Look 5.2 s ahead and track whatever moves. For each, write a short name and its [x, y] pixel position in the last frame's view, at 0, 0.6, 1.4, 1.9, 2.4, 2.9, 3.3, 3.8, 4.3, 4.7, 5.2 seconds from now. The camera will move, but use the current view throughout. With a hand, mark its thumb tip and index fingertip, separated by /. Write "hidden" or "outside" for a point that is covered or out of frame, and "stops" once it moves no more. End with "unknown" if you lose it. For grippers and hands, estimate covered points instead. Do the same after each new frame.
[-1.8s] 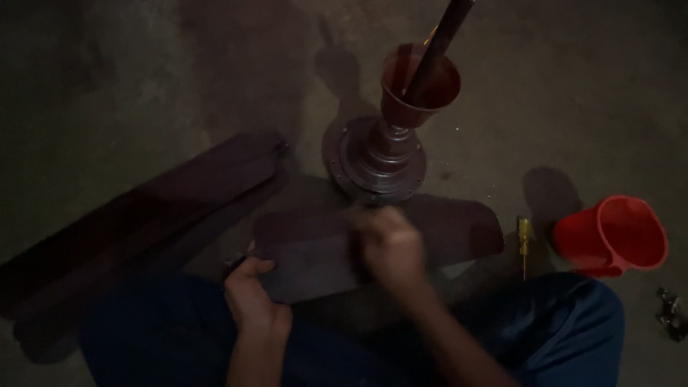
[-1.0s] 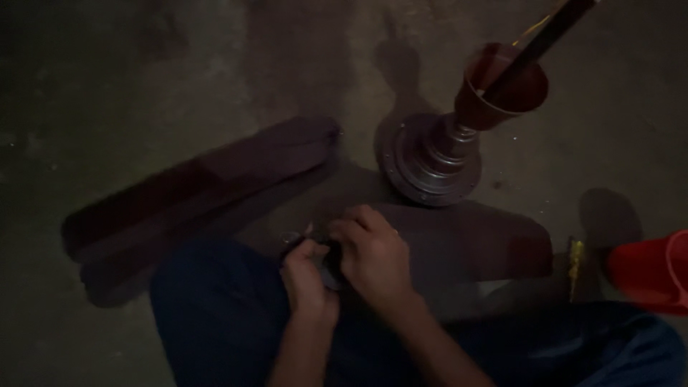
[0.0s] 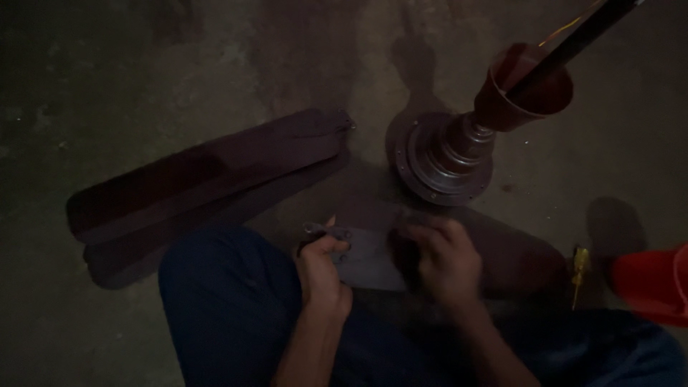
dark maroon fan blade: [430, 256] [436, 245] [443, 248] [440, 250] [431, 248] [425, 245] [431, 246] [418, 245] [432, 245] [433, 247] [426, 245]
olive cleaning rag: [406, 242] [347, 221] [363, 243] [353, 241] [383, 247] [379, 239] [346, 215] [445, 238] [389, 215] [472, 235] [506, 237]
left hand: [343, 239]/[349, 218] [337, 238]/[339, 234] [338, 235]/[336, 216] [331, 230]/[338, 214] [289, 215]/[316, 206] [282, 214]/[322, 206] [288, 215]/[328, 204] [322, 211]/[341, 208] [331, 217]/[329, 209] [331, 212]/[321, 205] [324, 216]/[315, 207]
right hand: [427, 237]/[415, 226] [373, 215]/[365, 204] [373, 243]/[371, 229] [363, 237]/[361, 224] [391, 252]/[386, 241] [386, 236]/[388, 223] [362, 208]/[363, 193] [455, 251]/[453, 246] [404, 231]/[407, 229] [481, 240]/[482, 230] [505, 246]/[515, 234]

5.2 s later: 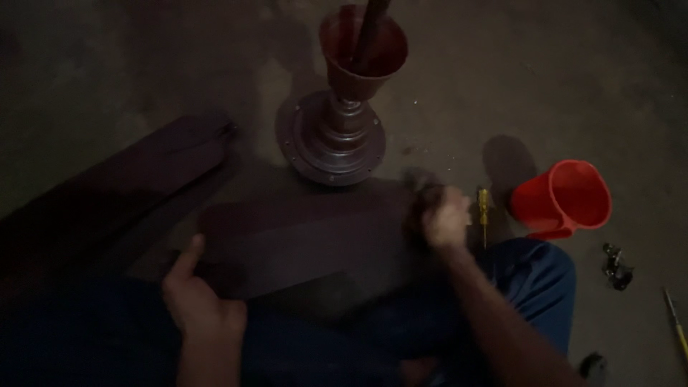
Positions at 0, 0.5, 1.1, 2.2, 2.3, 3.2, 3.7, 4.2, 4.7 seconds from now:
olive cleaning rag: [424, 199] [287, 229] [335, 207] [369, 200] [400, 197] [290, 216] [398, 206] [428, 196] [221, 246]
left hand: [200, 231]/[200, 222] [201, 231]/[200, 227] [211, 225]/[215, 220] [208, 226]/[214, 223] [209, 226]/[216, 222] [209, 228]/[214, 225] [203, 234]/[206, 225] [201, 232]/[201, 212] [205, 233]/[213, 212]
right hand: [424, 208]/[431, 193] [313, 245]/[308, 237] [349, 214]/[350, 210] [375, 217]/[375, 204] [400, 212]/[407, 198] [316, 227]/[313, 223] [410, 211]/[407, 197] [427, 211]/[428, 194] [243, 236]/[244, 231]

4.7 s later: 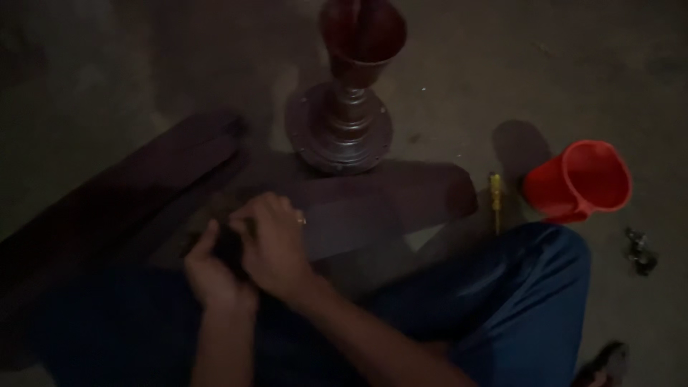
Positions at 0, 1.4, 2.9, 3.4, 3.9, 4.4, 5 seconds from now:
dark maroon fan blade: [344, 212] [339, 208] [334, 224] [320, 228] [325, 216] [324, 222] [319, 226]
olive cleaning rag: [229, 231] [350, 191] [422, 218] [407, 230] [208, 202] [355, 196] [438, 171]
left hand: [213, 218]/[221, 199] [216, 209]/[215, 190] [127, 244]/[178, 208] [162, 256]/[160, 211] [178, 223]/[210, 195] [169, 227]/[204, 193] [161, 228]/[200, 195]
right hand: [250, 222]/[250, 217] [365, 204]/[361, 199] [427, 205]/[419, 195] [405, 229]/[396, 208] [221, 256]/[207, 215] [366, 208]/[358, 178] [437, 183]/[439, 162]

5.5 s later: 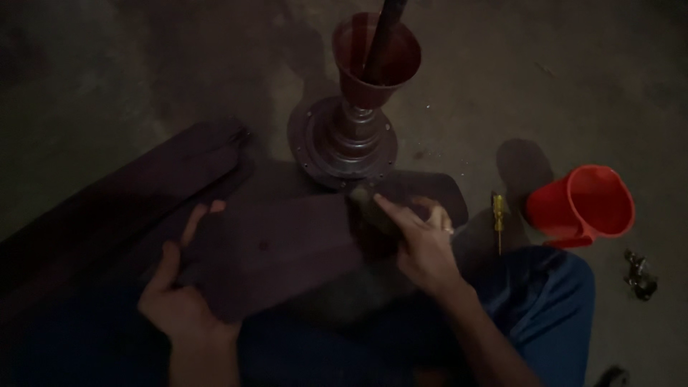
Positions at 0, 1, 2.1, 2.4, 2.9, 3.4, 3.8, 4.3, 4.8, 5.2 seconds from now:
dark maroon fan blade: [328, 243] [333, 240] [317, 241] [326, 239] [323, 237] [328, 239] [333, 238] [269, 259] [19, 268] [62, 246]
olive cleaning rag: [373, 213] [460, 185] [433, 179] [448, 191] [478, 202] [441, 201] [395, 209] [515, 202] [457, 219] [452, 221]
left hand: [161, 241]/[204, 207] [231, 255]/[223, 219] [229, 261]/[220, 229] [228, 255]/[221, 222] [245, 261]/[234, 218] [235, 254]/[232, 220] [232, 252]/[224, 215] [177, 280]/[166, 236] [126, 300]/[115, 262] [232, 226]/[221, 168]
right hand: [408, 243]/[381, 203] [460, 197]/[465, 173] [442, 195]/[443, 174] [450, 206]/[457, 195] [471, 216]/[476, 206] [443, 214]/[445, 197] [413, 221]/[407, 201] [500, 214]/[511, 195] [450, 233]/[456, 206] [437, 228]/[448, 210]

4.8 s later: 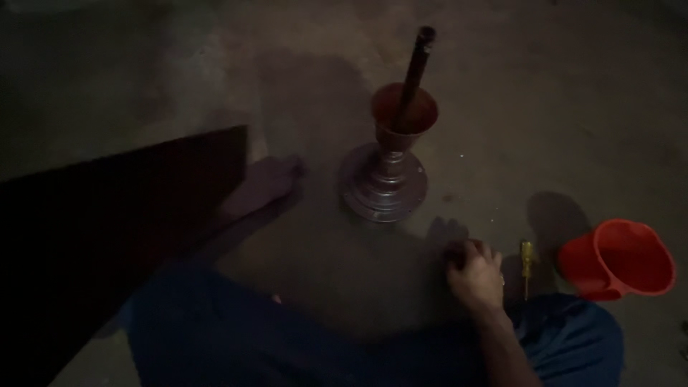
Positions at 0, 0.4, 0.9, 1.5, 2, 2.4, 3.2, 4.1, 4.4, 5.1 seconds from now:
dark maroon fan blade: [97, 247] [131, 233] [151, 225] [177, 216] [177, 216] [182, 228] stops
olive cleaning rag: [459, 255] [454, 256] [448, 256] [442, 258] [451, 256] [460, 218] [428, 240] [390, 290] [398, 275] [404, 282]
ceiling fan motor with downrod and canopy: [387, 178] [387, 178] [387, 178] [387, 178] [387, 178] [387, 178] [384, 163] [388, 173] [388, 173] [396, 171]
left hand: [147, 262]/[144, 236] [224, 224]/[219, 183] [265, 162]/[250, 147] [282, 174]/[269, 148] [298, 177]/[279, 152] [370, 193]/[332, 161] [384, 204]/[345, 153] [386, 271]/[389, 257] [358, 260]/[346, 243] [415, 185]/[374, 143]
right hand: [450, 268]/[460, 242] [438, 260]/[452, 245] [434, 261]/[449, 247] [430, 264]/[441, 247] [448, 272]/[455, 248] [452, 212]/[462, 204] [435, 233]/[424, 229] [426, 267]/[421, 261] [452, 261]/[456, 254] [362, 332]/[339, 312]

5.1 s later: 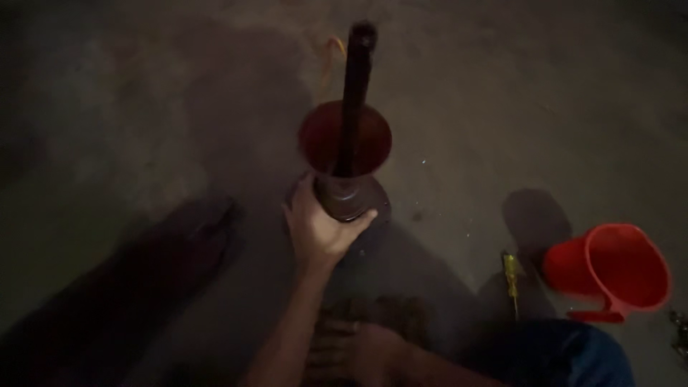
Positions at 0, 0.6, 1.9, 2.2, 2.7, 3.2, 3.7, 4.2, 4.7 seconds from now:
olive cleaning rag: [376, 320] [415, 217] [388, 238] [451, 134] [441, 170] [430, 208] [425, 247] [416, 311] [400, 318]
ceiling fan motor with downrod and canopy: [344, 204] [337, 184] [337, 176] [341, 176] [338, 178] [340, 175] [348, 194] [344, 200] [344, 200]
left hand: [370, 213]/[314, 169] [349, 182]/[311, 153] [351, 174]/[316, 151] [352, 174]/[317, 143] [350, 173]/[316, 146] [353, 173]/[320, 140] [361, 201]/[325, 160] [383, 344]/[351, 295] [343, 307]/[342, 293]
right hand: outside/[305, 374] [378, 237]/[371, 214] [382, 263]/[364, 238] [434, 151]/[442, 133] [354, 346]/[337, 313] [406, 253]/[406, 226] [350, 364]/[336, 346] [485, 292]/[450, 292] [456, 274]/[453, 258]

